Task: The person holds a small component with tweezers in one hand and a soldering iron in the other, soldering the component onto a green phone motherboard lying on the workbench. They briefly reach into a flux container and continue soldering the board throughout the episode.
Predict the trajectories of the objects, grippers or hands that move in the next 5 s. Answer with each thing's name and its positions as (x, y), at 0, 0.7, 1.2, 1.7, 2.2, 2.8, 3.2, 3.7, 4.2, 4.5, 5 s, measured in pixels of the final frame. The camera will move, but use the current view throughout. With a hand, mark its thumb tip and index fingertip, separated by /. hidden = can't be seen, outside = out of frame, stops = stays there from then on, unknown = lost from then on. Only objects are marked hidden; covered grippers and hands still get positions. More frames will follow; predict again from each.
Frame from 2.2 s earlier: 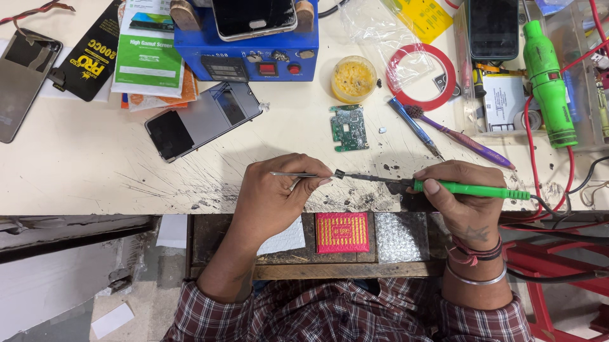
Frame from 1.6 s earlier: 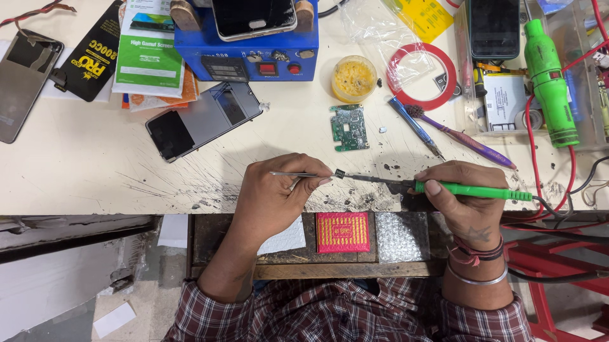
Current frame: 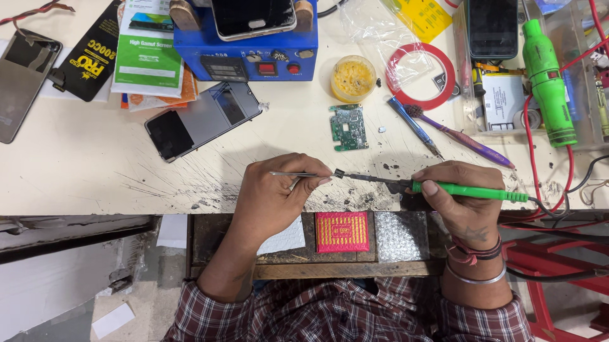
green-handled soldering iron: (443, 189) (443, 188) (439, 188) (440, 187) (442, 189) (441, 190) (445, 191) (442, 199) (444, 206) (445, 206) (444, 201)
metal tweezers: (302, 174) (302, 175) (302, 174) (303, 173) (301, 173) (302, 174) (302, 177) (300, 185) (298, 194) stops
small black component: (339, 173) (339, 174) (339, 173) (339, 173) (340, 176) (340, 177) (340, 178) (339, 182) stops
left hand: (328, 178)/(325, 173) (327, 178)/(325, 172) (329, 177)/(326, 172) (327, 178)/(325, 171) (327, 177)/(325, 171) (327, 177)/(326, 172) (326, 179)/(326, 173) (324, 186)/(323, 179) (322, 193)/(322, 184) stops
right hand: (425, 180)/(421, 178) (425, 181)/(422, 177) (421, 181)/(418, 176) (422, 180)/(419, 175) (422, 182)/(419, 177) (423, 184)/(420, 180) (425, 183)/(423, 179) (424, 194)/(421, 189) (424, 200)/(423, 196) (424, 200)/(423, 195) (423, 195)/(423, 190)

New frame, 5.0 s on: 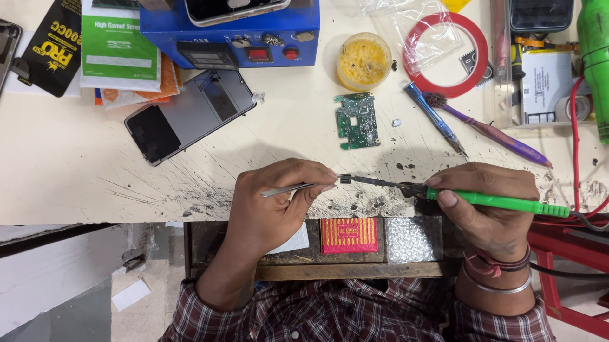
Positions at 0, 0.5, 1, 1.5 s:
right hand: (440, 190)/(439, 183) (441, 185)/(437, 179) (448, 183)/(445, 180) (450, 179)/(447, 176)

